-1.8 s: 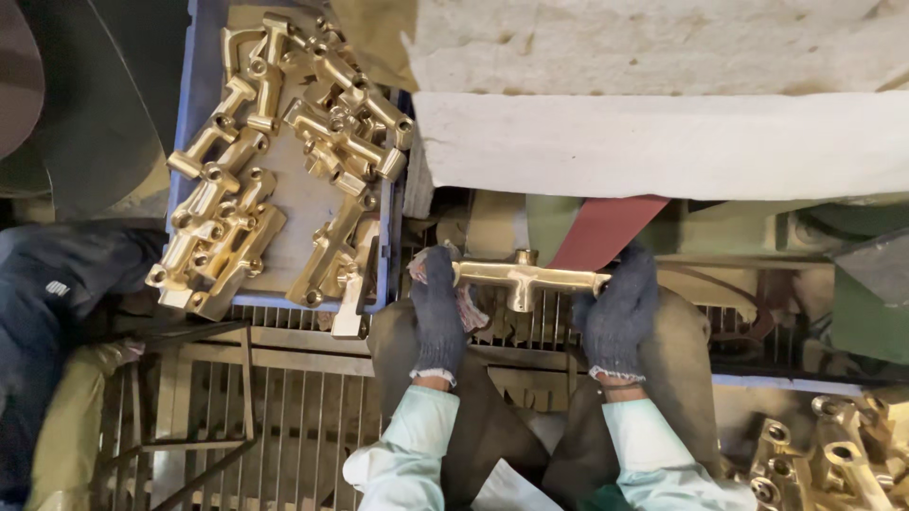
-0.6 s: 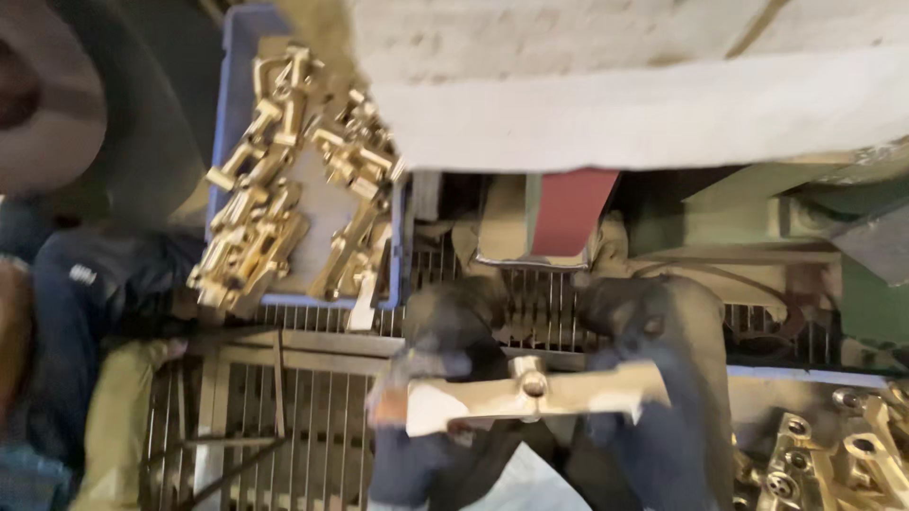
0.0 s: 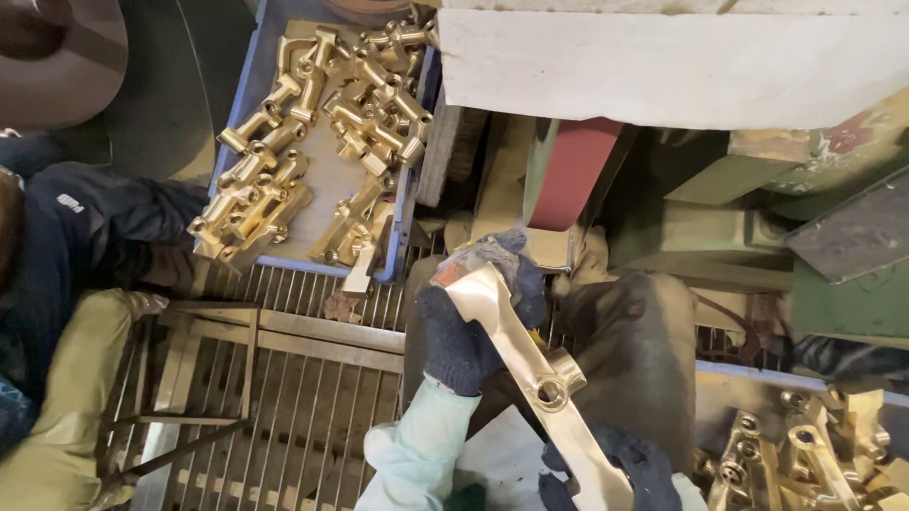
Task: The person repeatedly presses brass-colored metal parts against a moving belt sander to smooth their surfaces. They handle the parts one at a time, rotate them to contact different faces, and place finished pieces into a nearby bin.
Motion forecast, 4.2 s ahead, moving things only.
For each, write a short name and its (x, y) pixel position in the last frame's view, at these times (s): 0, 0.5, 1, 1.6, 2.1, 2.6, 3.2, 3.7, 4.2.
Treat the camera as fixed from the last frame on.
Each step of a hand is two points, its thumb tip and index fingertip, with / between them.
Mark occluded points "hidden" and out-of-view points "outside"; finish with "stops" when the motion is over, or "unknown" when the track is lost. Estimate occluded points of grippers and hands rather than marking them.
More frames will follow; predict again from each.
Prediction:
long brass faucet body: (543, 383) (507, 360) (301, 187) (350, 172) hidden hidden hidden hidden hidden
long brass faucet body: hidden hidden hidden hidden hidden (758, 487) (745, 484) (591, 392) (554, 326)
small pinkish stained rag: (476, 264) (400, 321) hidden hidden (401, 341) (445, 331) (471, 329) (553, 356) (523, 302)
left hand: (446, 297)/(470, 274) (416, 322)/(413, 296) (313, 185)/(276, 177) (386, 166)/(357, 152) (413, 325)/(411, 321) (458, 333)/(452, 321) (485, 319)/(490, 316) (588, 434)/(596, 362) (556, 347)/(556, 305)
right hand: (591, 447)/(602, 412) (565, 402)/(579, 353) (550, 385)/(566, 337) (550, 400)/(562, 361) (823, 471)/(846, 456) outside (712, 497)/(743, 508) (572, 452)/(601, 393) (529, 377)/(532, 335)

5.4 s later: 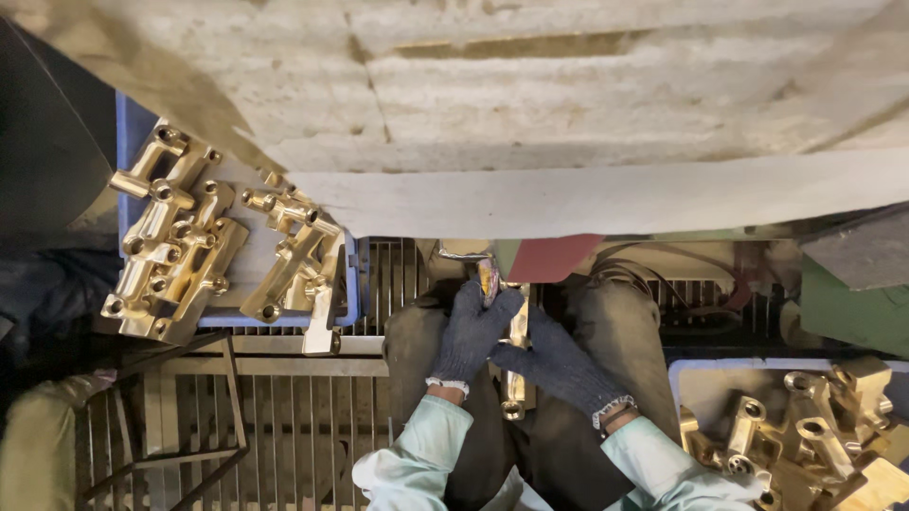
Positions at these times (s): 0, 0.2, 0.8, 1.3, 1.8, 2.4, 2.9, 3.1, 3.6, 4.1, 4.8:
long brass faucet body: (517, 348) (519, 346) (526, 348) (529, 346) (543, 364) (556, 451) (546, 424) (554, 408) (516, 332) (512, 344) (514, 349)
small pinkish stained rag: (487, 280) (487, 284) (492, 288) (490, 282) (486, 308) outside (479, 401) (517, 409) (488, 287) stops
left hand: (516, 293)/(509, 293) (518, 299)/(518, 287) (525, 303)/(521, 286) (522, 294)/(518, 278) (531, 334)/(524, 315) outside/(577, 470) (525, 459)/(511, 403) (562, 464)/(545, 387) (524, 323)/(514, 302) (518, 300)/(516, 279) (519, 306)/(515, 294)
right hand: (493, 352)/(497, 314) (498, 357)/(499, 315) (503, 364)/(507, 316) (509, 361)/(509, 317) (525, 392)/(516, 342) (608, 414)/(585, 369) (536, 474)/(539, 410) (531, 445)/(523, 387) (493, 371)/(495, 329) (487, 362)/(488, 322) (486, 366)/(483, 330)

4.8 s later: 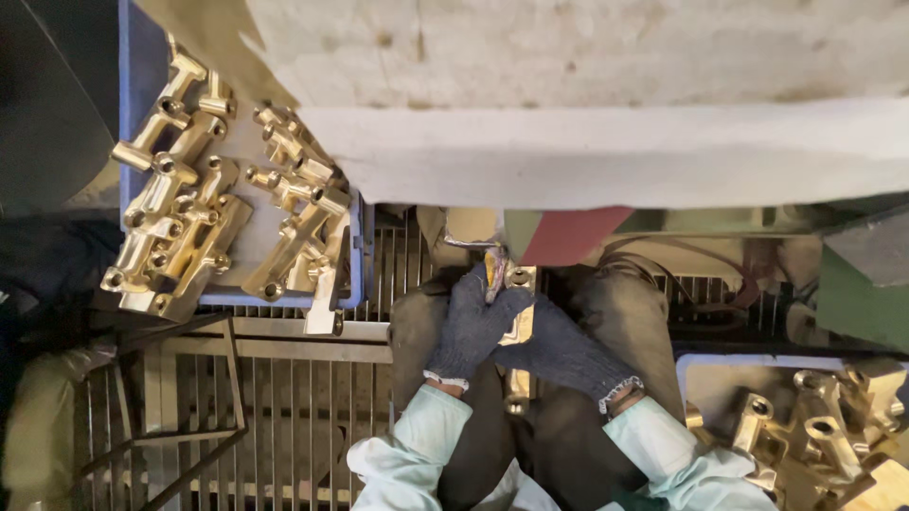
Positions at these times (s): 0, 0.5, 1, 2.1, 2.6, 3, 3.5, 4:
long brass faucet body: (520, 338) (524, 338) (536, 344) (586, 409) (555, 380) (535, 339) (531, 325) (529, 317)
small pinkish stained rag: (494, 271) (494, 267) (491, 292) (477, 404) (511, 333) (500, 264) (492, 261) (491, 266)
left hand: (527, 294)/(523, 282) (528, 289)/(523, 270) (537, 323)/(524, 294) (493, 416)/(508, 370) (542, 354)/(541, 325) (522, 274)/(528, 255) (503, 263)/(506, 266) (502, 263)/(510, 258)
right hand: (491, 354)/(490, 317) (501, 355)/(498, 319) (515, 378)/(507, 321) (544, 447)/(553, 378) (525, 429)/(522, 350) (507, 378)/(506, 298) (510, 339)/(506, 326) (511, 323)/(506, 294)

